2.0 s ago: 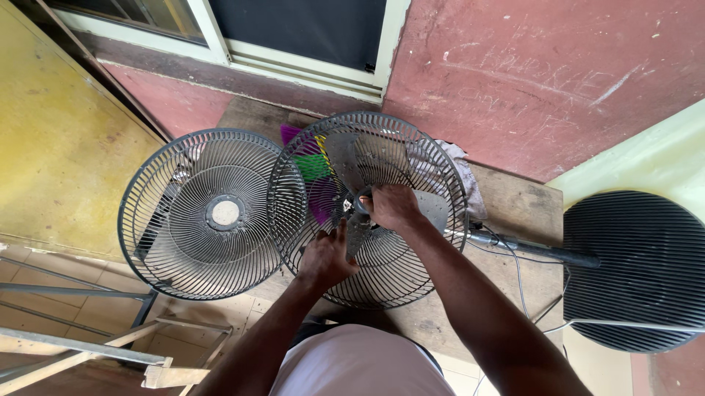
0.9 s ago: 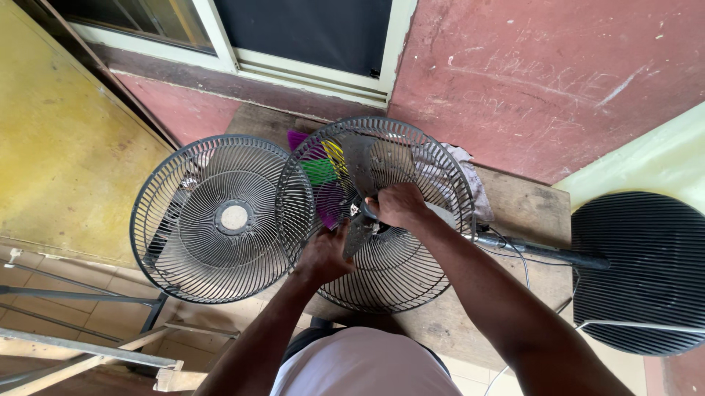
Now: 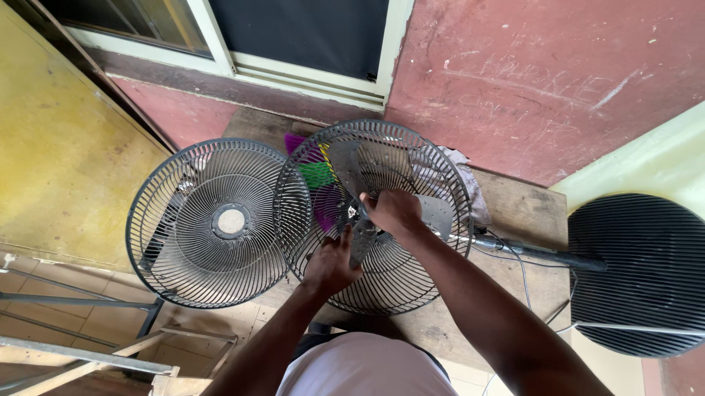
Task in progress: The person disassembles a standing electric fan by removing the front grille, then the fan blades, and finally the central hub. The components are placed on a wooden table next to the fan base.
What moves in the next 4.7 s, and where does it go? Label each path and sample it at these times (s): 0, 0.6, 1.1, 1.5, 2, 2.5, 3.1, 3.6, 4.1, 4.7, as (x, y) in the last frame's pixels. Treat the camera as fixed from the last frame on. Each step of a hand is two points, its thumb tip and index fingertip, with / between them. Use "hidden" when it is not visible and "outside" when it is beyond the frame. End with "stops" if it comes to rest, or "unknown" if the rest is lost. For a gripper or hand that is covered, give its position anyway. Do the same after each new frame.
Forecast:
left hand: (361, 268)/(343, 224) (360, 268)/(344, 226) (359, 265)/(344, 224) (361, 264)/(345, 224) (361, 266)/(345, 224) (360, 266)/(344, 225) (359, 268)/(342, 226) (359, 268)/(338, 223) (323, 239)/(317, 222) (332, 249)/(315, 226)
right hand: (366, 199)/(388, 216) (365, 212)/(377, 195) (381, 210)/(390, 205) (381, 211)/(388, 199) (383, 213)/(388, 196) (380, 212)/(388, 198) (378, 214)/(389, 203) (384, 212)/(392, 197) (380, 212)/(387, 197) (377, 203)/(389, 199)

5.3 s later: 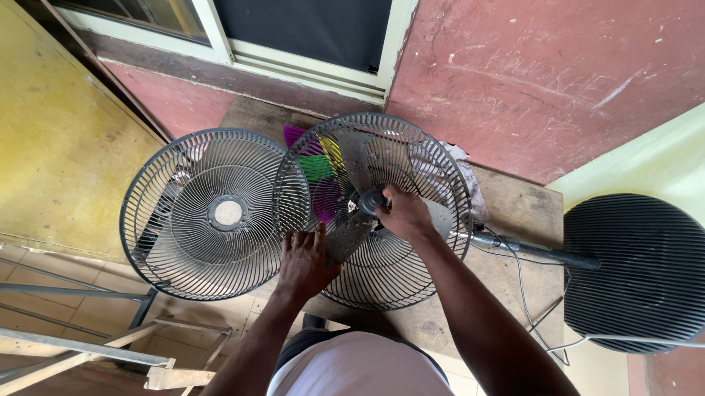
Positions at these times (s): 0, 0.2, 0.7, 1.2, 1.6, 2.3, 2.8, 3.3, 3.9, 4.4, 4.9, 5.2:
grey three-blade fan propeller: (370, 202) (370, 202) (373, 204) (378, 207) (378, 207) (378, 207) (378, 207) (378, 207) (383, 213) (383, 209) (379, 211) (378, 213)
round black blade cap nut: (374, 200) (376, 199) (426, 197) (505, 264) (527, 309) (472, 314) hidden hidden hidden hidden (459, 308) (459, 308)
left hand: (342, 269)/(318, 221) (343, 270)/(319, 223) (347, 259)/(330, 220) (432, 265)/(435, 254) (481, 302)/(465, 302) (462, 298)/(456, 293) (414, 288)/(409, 282) (378, 271)/(373, 267) (362, 275)/(338, 220) (355, 267)/(346, 217) (351, 271)/(341, 221) (349, 272)/(339, 223)
right hand: (377, 210)/(386, 195) (373, 206)/(383, 187) (439, 196)/(435, 199) (515, 271)/(505, 266) (535, 317)/(525, 311) (466, 316)/(479, 308) (466, 287)/(467, 285) (433, 289)/(433, 284) (463, 287)/(461, 286) (433, 249)/(463, 220) (420, 243)/(435, 209) (409, 244)/(419, 198)

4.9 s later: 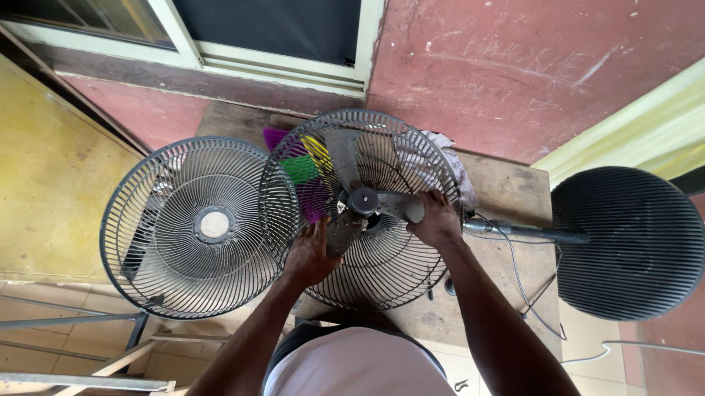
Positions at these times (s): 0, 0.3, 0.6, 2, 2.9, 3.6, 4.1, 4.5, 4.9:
grey three-blade fan propeller: (363, 201) (363, 203) (364, 205) (366, 203) (371, 194) (355, 179) (359, 177) (366, 180) (360, 189)
left hand: (341, 263)/(326, 215) (339, 265)/(325, 217) (346, 267)/(334, 228) (360, 197)/(348, 203) (363, 199)/(352, 210) (356, 198)/(346, 181) (361, 195)/(348, 182) (371, 203)/(365, 189) (363, 217)/(370, 198)
right hand: (406, 228)/(419, 193) (396, 231)/(401, 183) (372, 225)/(362, 186) (379, 225)/(369, 187) (380, 217)/(373, 176) (399, 200)/(409, 150) (404, 211)/(410, 178) (409, 215)/(418, 187) (467, 214)/(460, 201)

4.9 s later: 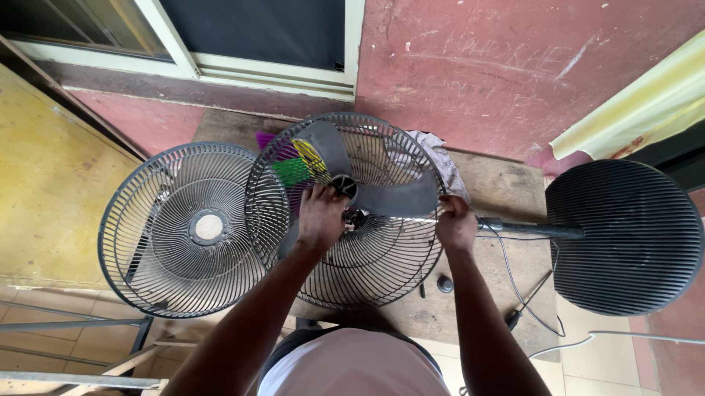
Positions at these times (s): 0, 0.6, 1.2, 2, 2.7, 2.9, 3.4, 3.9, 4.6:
grey three-blade fan propeller: (343, 189) (347, 197) (270, 172) (132, 247) (173, 248) (182, 249) stops
left hand: (342, 216)/(348, 197) (351, 231)/(349, 212) (273, 208)/(270, 193) (120, 260)/(128, 260) (149, 272)/(163, 263) (157, 264)/(168, 260) (174, 202)/(198, 213) (297, 217)/(300, 213) (311, 230)/(309, 223)
right hand: (448, 210)/(441, 198) (444, 198)/(440, 196) (430, 171)/(389, 169) (191, 272)/(195, 263) (208, 276)/(220, 264) (183, 263)/(194, 256) (256, 188)/(238, 194) (417, 197)/(400, 195) (415, 208)/(415, 212)

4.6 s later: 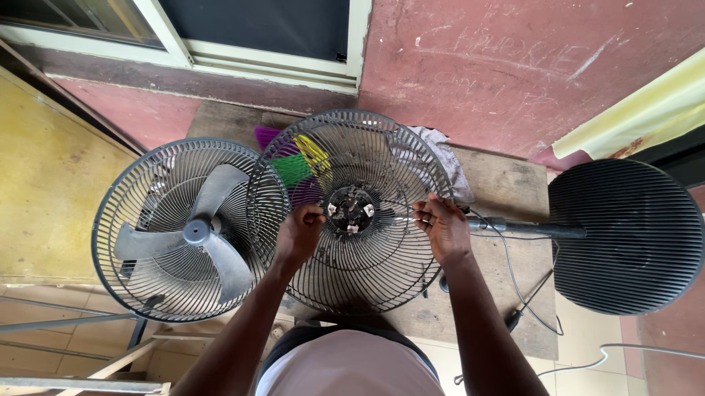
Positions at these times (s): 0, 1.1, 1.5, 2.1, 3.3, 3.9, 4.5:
long black-handled screwdriver: (527, 303) (527, 303) (527, 303) (527, 303) (532, 240) (414, 206) (380, 219)
left hand: (322, 218)/(319, 212) (379, 261)/(377, 249) (440, 282)/(440, 273) (521, 330)/(518, 319) (459, 266)/(462, 256) (318, 245)/(317, 238) (329, 265)/(326, 240)
right hand: (429, 198)/(429, 202) (507, 245)/(490, 247) (494, 286)/(489, 288) (523, 337)/(527, 344) (552, 289)/(541, 280) (451, 206)/(451, 206) (380, 209)/(394, 213)

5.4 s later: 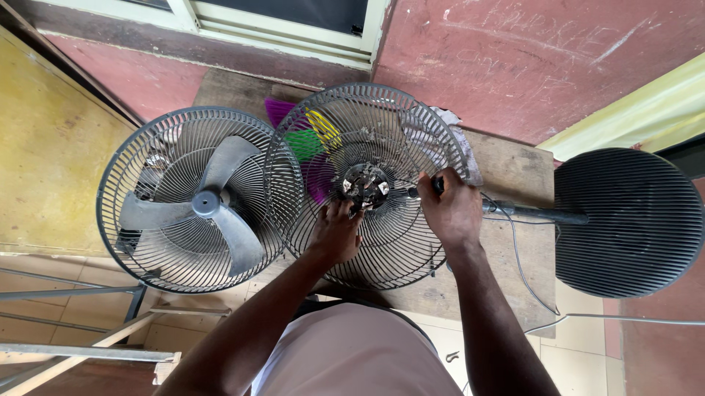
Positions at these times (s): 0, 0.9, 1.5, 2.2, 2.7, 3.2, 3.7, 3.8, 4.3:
long black-handled screwdriver: (412, 191) (403, 191) (401, 189) (392, 195) (387, 190) (390, 189) (400, 190) stops
right hand: (421, 176)/(435, 186) (404, 180)/(422, 195) (402, 188)/(419, 188) (392, 189)/(401, 184) (387, 184)/(401, 181) (386, 181)/(395, 176) (392, 177)/(405, 159) (404, 184)/(420, 176) (390, 165)/(402, 158)

